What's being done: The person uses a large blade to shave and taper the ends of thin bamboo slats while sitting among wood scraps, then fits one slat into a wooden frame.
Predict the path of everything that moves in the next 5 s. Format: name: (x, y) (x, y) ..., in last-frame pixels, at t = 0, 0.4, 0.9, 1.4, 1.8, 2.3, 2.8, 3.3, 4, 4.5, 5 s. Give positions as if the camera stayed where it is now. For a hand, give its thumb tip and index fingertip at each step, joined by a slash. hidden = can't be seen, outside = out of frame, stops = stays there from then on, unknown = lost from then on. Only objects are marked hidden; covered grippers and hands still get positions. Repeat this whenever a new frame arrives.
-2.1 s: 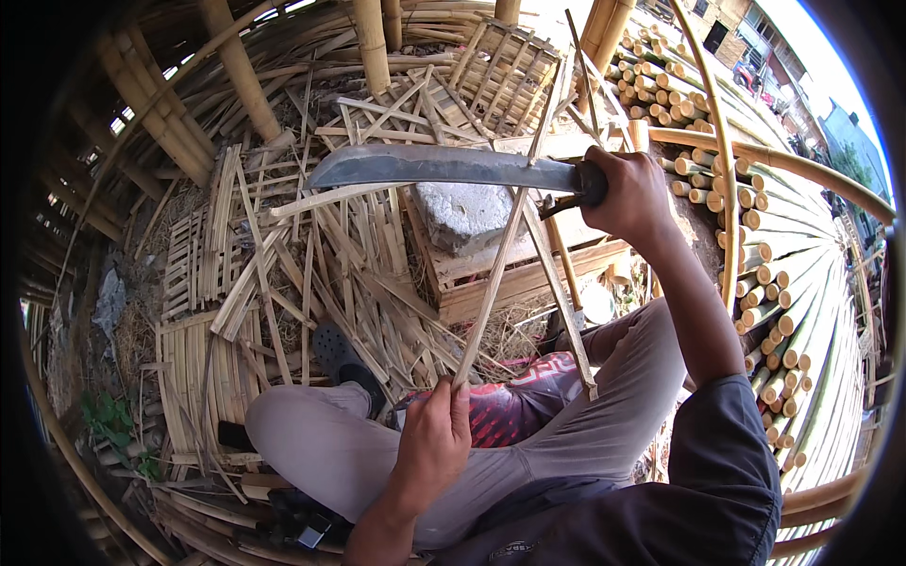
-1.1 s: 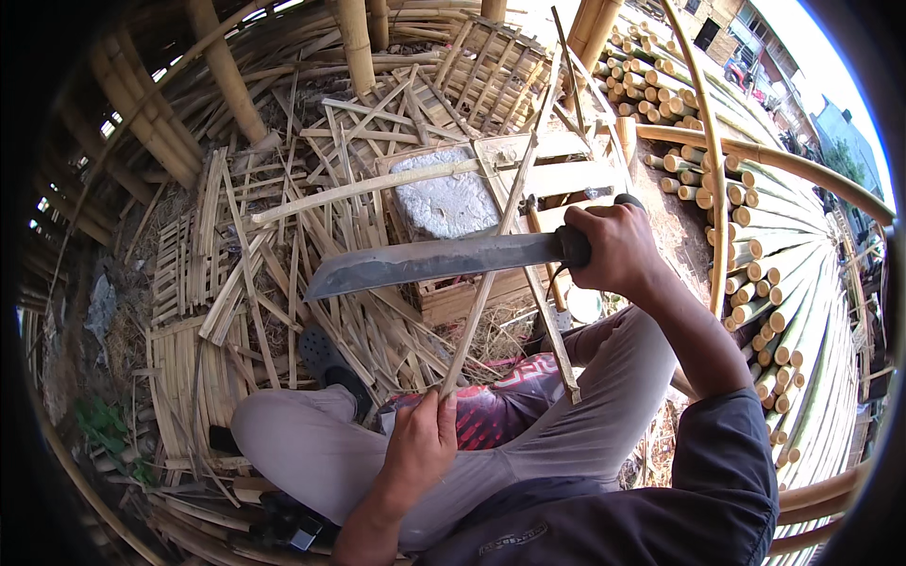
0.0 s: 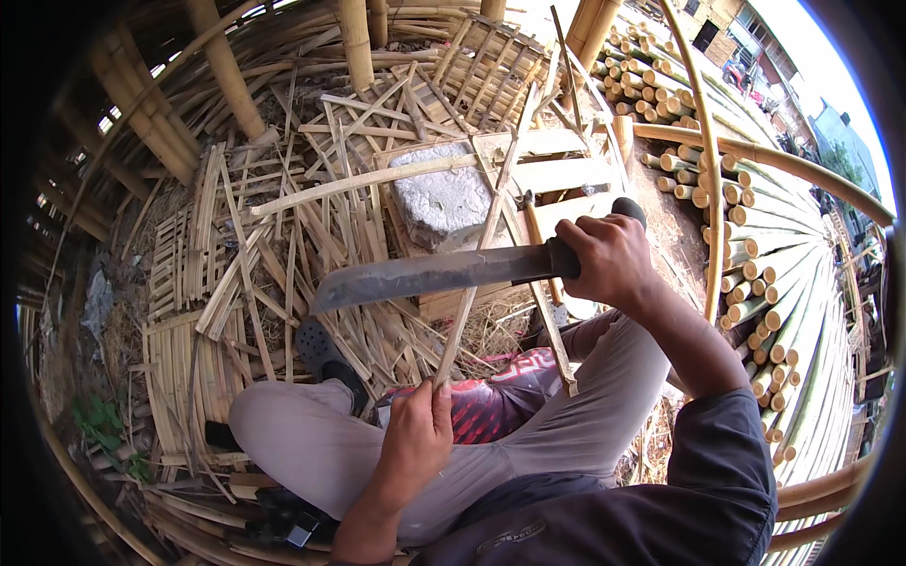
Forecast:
machete with black handle: (467, 269) (470, 259) (537, 104) (581, 139) (578, 132) (585, 134) (606, 135) (602, 118) (773, 170) (591, 99) (423, 249)
thin bamboo slat: (490, 226) (492, 226) (537, 247) (571, 269) (573, 253) (565, 255) (573, 266) (582, 259) (496, 228) (432, 188) (474, 230)
left hand: (451, 390)/(447, 396) (448, 383)/(442, 399) (478, 392)/(469, 408) (491, 412)/(481, 422) (503, 393)/(494, 399) (497, 394)/(484, 407) (497, 407)/(486, 415) (508, 406)/(498, 411) (455, 388)/(460, 404) (431, 318)/(444, 320) (456, 329)/(474, 328)
right hand: (571, 265)/(562, 233) (569, 239)/(572, 226) (630, 163)/(630, 152) (669, 188)/(672, 185) (671, 173)/(670, 165) (667, 192)/(671, 187) (685, 187)/(685, 182) (680, 172)/(680, 167) (769, 227)/(771, 232) (610, 204)/(623, 202) (516, 283)/(513, 256)

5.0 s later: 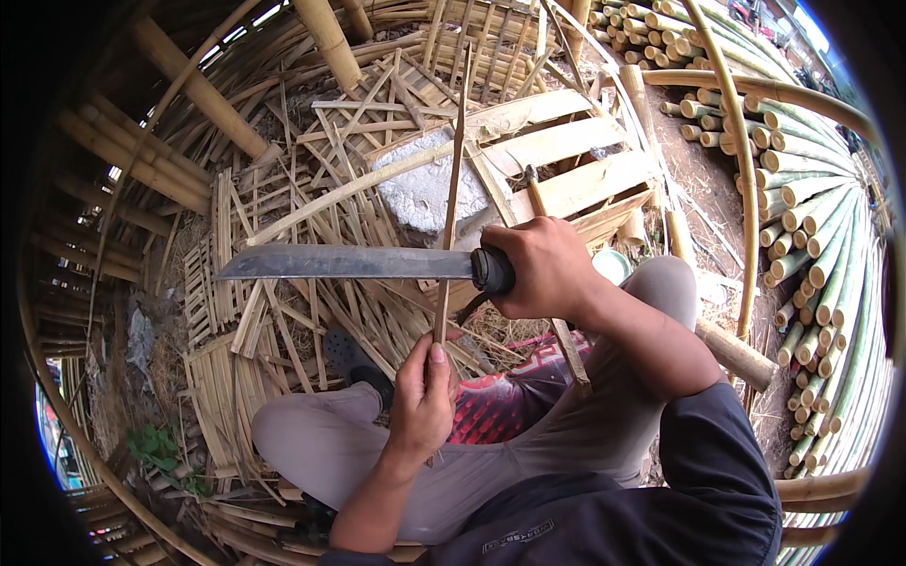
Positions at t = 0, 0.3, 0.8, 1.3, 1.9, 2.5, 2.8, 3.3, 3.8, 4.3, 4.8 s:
machete with black handle: (396, 263) (409, 225) (413, 228) (414, 222) (398, 254) (425, 162) (426, 183) (450, 169) (416, 266) (449, 178) (538, 64)
thin bamboo slat: (449, 233) (443, 257) (441, 255) (429, 260) (416, 279) (445, 250) (444, 252) (466, 235) (478, 237) (502, 260) (462, 252)
left hand: (439, 345)/(462, 340) (433, 352)/(456, 351) (429, 357)/(450, 357) (419, 353)/(440, 357) (411, 354)/(434, 358) (425, 361)/(451, 368) (425, 367)/(443, 384) (446, 359)/(453, 376) (456, 357)/(464, 373) (466, 365)/(474, 377) (435, 375)/(437, 388)
right hand: (504, 285)/(498, 255) (512, 256)/(508, 225) (523, 241)/(520, 217) (525, 237)/(521, 209) (513, 253)/(504, 223) (531, 201)/(532, 181) (537, 218)/(530, 184) (563, 172)/(561, 150) (523, 263)/(519, 236) (556, 196)/(561, 179) (610, 125)/(619, 123)

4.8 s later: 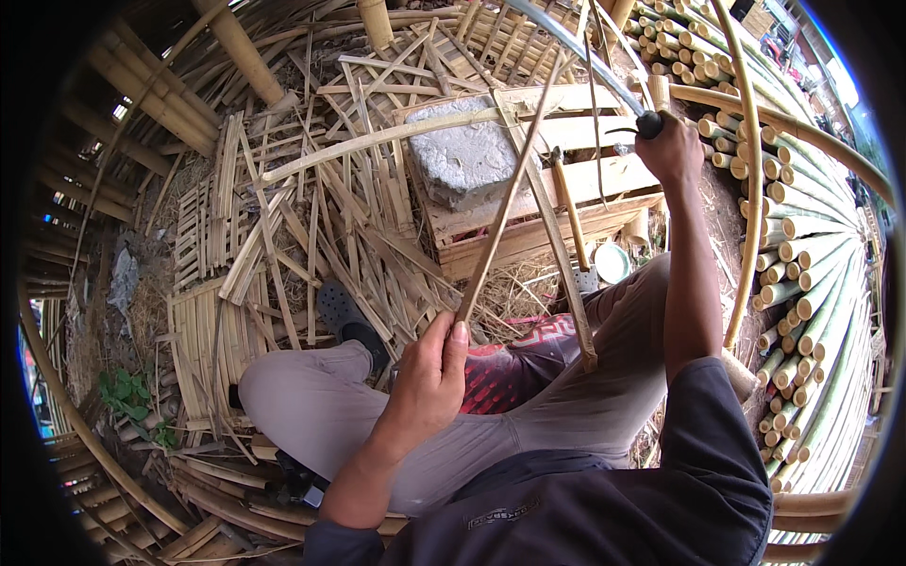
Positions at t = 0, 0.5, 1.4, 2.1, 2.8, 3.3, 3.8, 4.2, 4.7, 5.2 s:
machete with black handle: (587, 57) (651, 50) (663, 82) (511, 110) (662, 76) (482, 142) (635, 72) (452, 177) (507, 122) (526, 101)
thin bamboo slat: (504, 209) (438, 177) (501, 186) (492, 189) (467, 194) (478, 198) (485, 208) (472, 213) (486, 203) (478, 204)
left hand: (461, 327)/(457, 343) (414, 311)/(422, 318) (421, 333)/(413, 320) (412, 323)/(401, 305) (398, 327)/(388, 312) (419, 324)/(410, 307) (421, 330)/(410, 313) (424, 316)/(411, 298) (438, 311)/(422, 289) (420, 329)/(402, 305)
right hand: (644, 126)/(652, 125) (663, 123)/(672, 122) (677, 155)/(684, 149) (591, 170)/(597, 158) (659, 148)/(665, 144) (576, 179)/(575, 163) (642, 151)/(648, 147) (558, 206)/(557, 189) (608, 160)/(611, 148) (606, 155)/(613, 146)

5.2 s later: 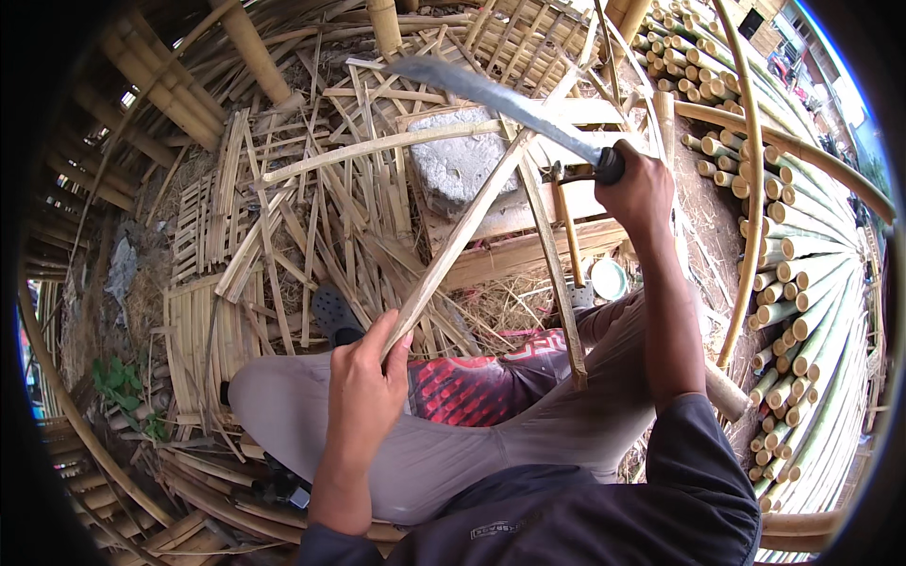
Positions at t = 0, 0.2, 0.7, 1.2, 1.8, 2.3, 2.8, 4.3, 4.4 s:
machete with black handle: (527, 113) (631, 77) (502, 127) (504, 182) (510, 191) (493, 192) (417, 255) (430, 204) (453, 148)
thin bamboo slat: (473, 216) (461, 212) (455, 280) (385, 267) (443, 228) (409, 254) (455, 239) (458, 259) (458, 262)
left hand: (409, 341)/(392, 315) (395, 337)/(380, 314) (374, 318)/(357, 308) (300, 276)/(295, 252) (463, 293)/(478, 283) (423, 292)/(440, 308) (441, 321)/(455, 352) (445, 345)/(453, 375) (446, 348)/(453, 379)
right hand: (605, 171)/(612, 162) (652, 159)/(661, 153) (587, 206)/(595, 164) (579, 315)/(581, 279) (513, 350)/(524, 323) (509, 328)/(524, 313) (528, 273)/(528, 248) (537, 235)/(540, 214) (555, 204)/(565, 187)

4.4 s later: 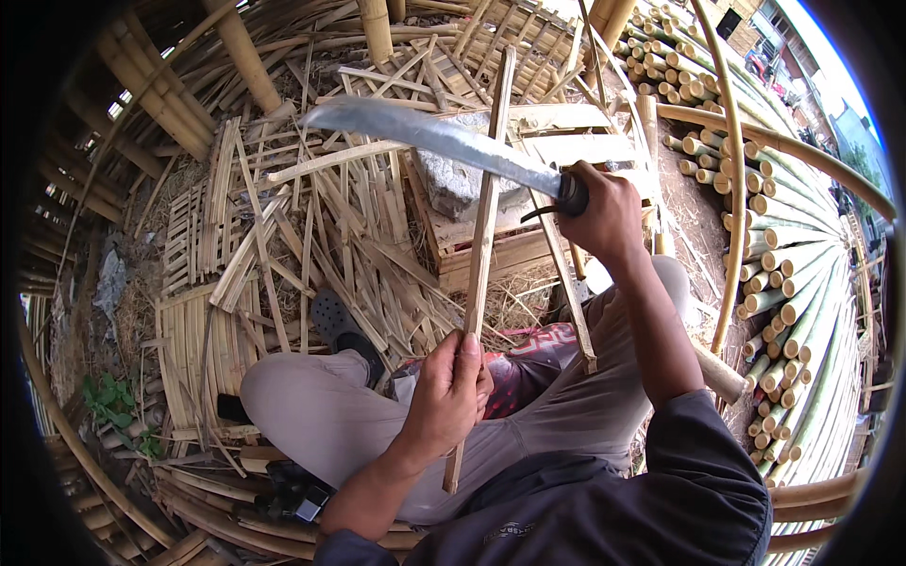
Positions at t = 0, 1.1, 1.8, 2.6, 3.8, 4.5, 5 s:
machete with black handle: (467, 147) (440, 258) (463, 200) (462, 187) (508, 127) (557, 78) (625, 48)
thin bamboo slat: (481, 250) (471, 231) (485, 244) (490, 233) (519, 246) (541, 265) (539, 221)
left hand: (473, 333)/(479, 364) (469, 317)/(476, 342) (480, 324)/(484, 353) (480, 323)/(483, 349) (491, 344)/(493, 369) (499, 354)/(501, 375) (484, 354)/(479, 358)
right hand: (563, 199)/(572, 183) (550, 265)/(545, 236) (562, 236)/(564, 212) (568, 200)/(567, 178) (604, 173)/(606, 153) (630, 142)/(633, 130) (643, 112)/(649, 103)

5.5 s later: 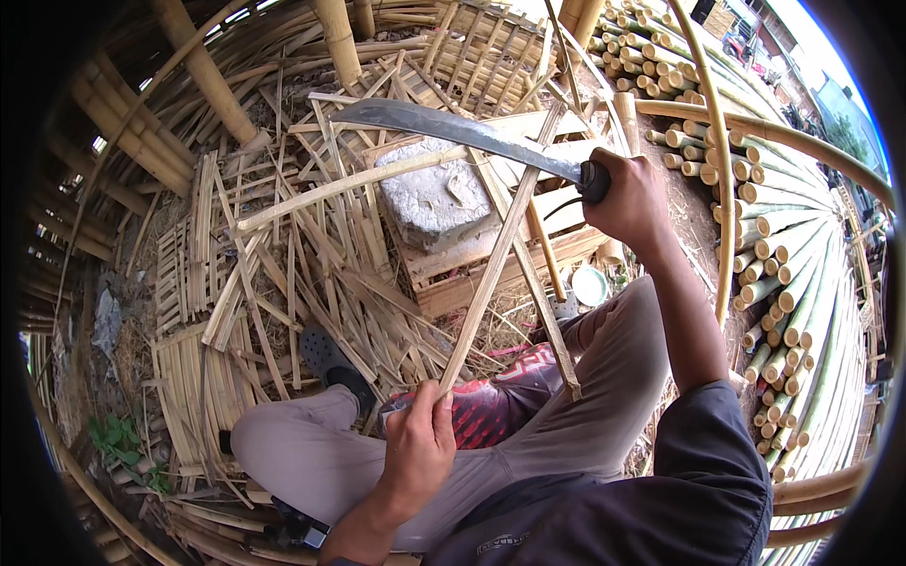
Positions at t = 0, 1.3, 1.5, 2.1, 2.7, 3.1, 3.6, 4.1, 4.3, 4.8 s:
machete with black handle: (488, 139) (593, 113) (620, 98) (423, 264) (294, 331) (272, 367) (269, 351) stops
thin bamboo slat: (500, 252) (511, 243) (495, 249) (184, 425) (172, 427) (174, 387) (210, 333) (327, 282) (417, 285) (473, 281)
left hand: (448, 399)/(445, 394) (427, 400)/(425, 366) (423, 389)/(420, 359) (225, 435)/(207, 393) (209, 442)/(197, 402) (218, 409)/(218, 383) (241, 385)/(254, 352) (349, 344)/(363, 330) (420, 318)/(438, 314) (484, 317)/(496, 313)
right hand: (594, 189)/(594, 174) (648, 172)/(651, 163) (652, 183)/(657, 172) (455, 390)/(473, 375) (315, 371)/(329, 342) (291, 416)/(298, 380) (324, 401)/(328, 390) (525, 266)/(515, 252) (537, 229)/(544, 211) (494, 278)/(494, 233)

